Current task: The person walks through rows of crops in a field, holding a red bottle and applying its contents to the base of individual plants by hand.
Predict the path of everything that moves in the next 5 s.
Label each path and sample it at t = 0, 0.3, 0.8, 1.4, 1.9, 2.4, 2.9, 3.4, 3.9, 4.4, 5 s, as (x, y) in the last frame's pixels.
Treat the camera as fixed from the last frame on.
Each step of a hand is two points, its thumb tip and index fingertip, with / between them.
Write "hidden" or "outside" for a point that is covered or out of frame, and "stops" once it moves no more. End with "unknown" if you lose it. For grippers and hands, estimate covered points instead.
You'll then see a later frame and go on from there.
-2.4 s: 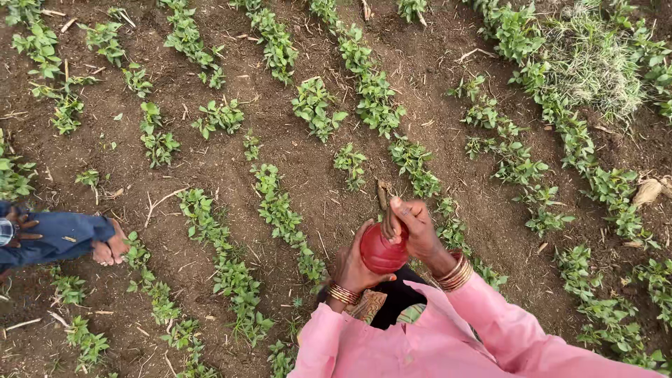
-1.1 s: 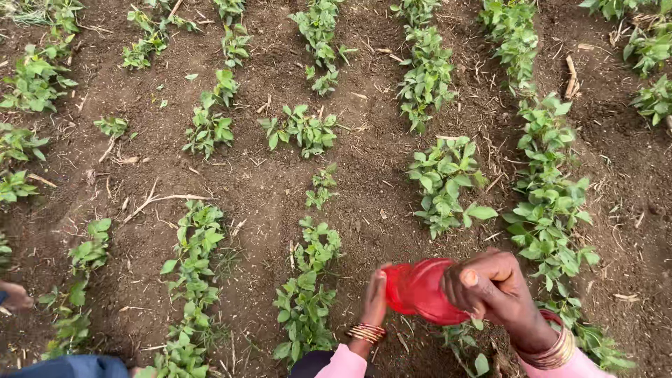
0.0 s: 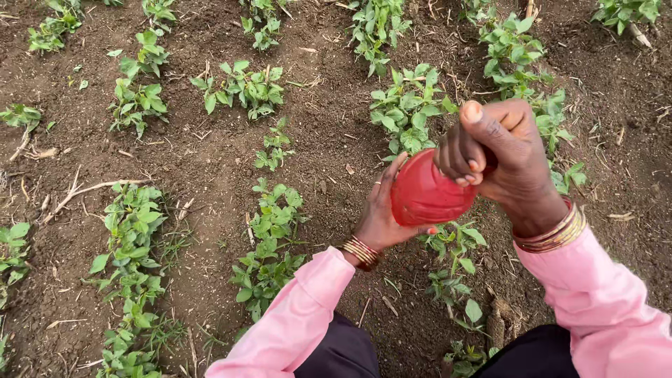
red plastic bottle: (433, 189) (428, 186) (436, 229) (435, 248) (428, 248) (430, 250) (432, 248) (429, 247) (424, 245) (427, 232) (437, 226)
left hand: (439, 237)/(400, 153) (436, 236)/(392, 146) (449, 271)/(417, 199) (449, 284)/(420, 220) (442, 285)/(411, 224) (443, 288)/(413, 228) (444, 287)/(415, 228) (441, 284)/(413, 227) (436, 278)/(409, 225) (436, 271)/(411, 215) (448, 262)/(439, 203)
right hand: (478, 107)/(482, 166) (462, 112)/(478, 167) (489, 136)/(489, 181) (473, 128)/(473, 157) (464, 132)/(468, 160) (465, 135)/(469, 161) (467, 136)/(471, 162) (463, 135)/(467, 160) (455, 131)/(461, 156) (445, 134)/(438, 148) (348, 375)/(367, 340)

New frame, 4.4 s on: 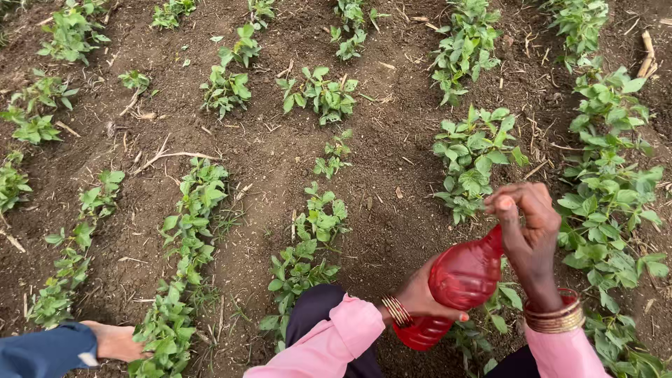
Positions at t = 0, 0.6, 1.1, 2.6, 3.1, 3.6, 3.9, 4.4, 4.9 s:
red plastic bottle: (460, 281) (473, 276) (482, 283) (483, 277) (479, 248) (538, 261) (552, 228) (477, 207) (442, 253)
left hand: (459, 320)/(449, 255) (474, 316)/(481, 254) (478, 327)/(489, 264) (492, 327)/(486, 256) (466, 301)/(494, 217) (502, 305)/(537, 226) (455, 231)/(456, 216) (422, 194)/(455, 206) (406, 232)/(438, 237)
right hand: (504, 197)/(493, 205) outside/(375, 376) outside/(364, 376) outside/(394, 358) (509, 216)/(523, 149) (573, 231)/(571, 209) (631, 201)/(613, 191) (552, 161)/(508, 175) (512, 223)/(462, 258)

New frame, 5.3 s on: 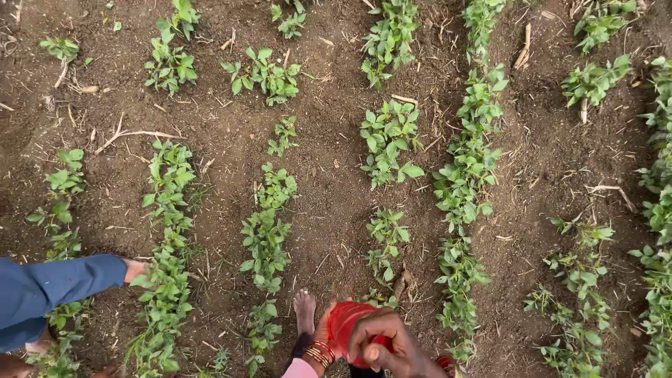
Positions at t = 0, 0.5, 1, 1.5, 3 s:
red plastic bottle: (354, 329) outside (417, 327) (358, 38) outside
left hand: (333, 296)/(356, 297) (351, 310)/(394, 313) (355, 372)/(328, 330) (304, 359)/(296, 310) outside
right hand: (374, 351)/(362, 358) outside (464, 314)/(449, 343) outside/(411, 41) unknown

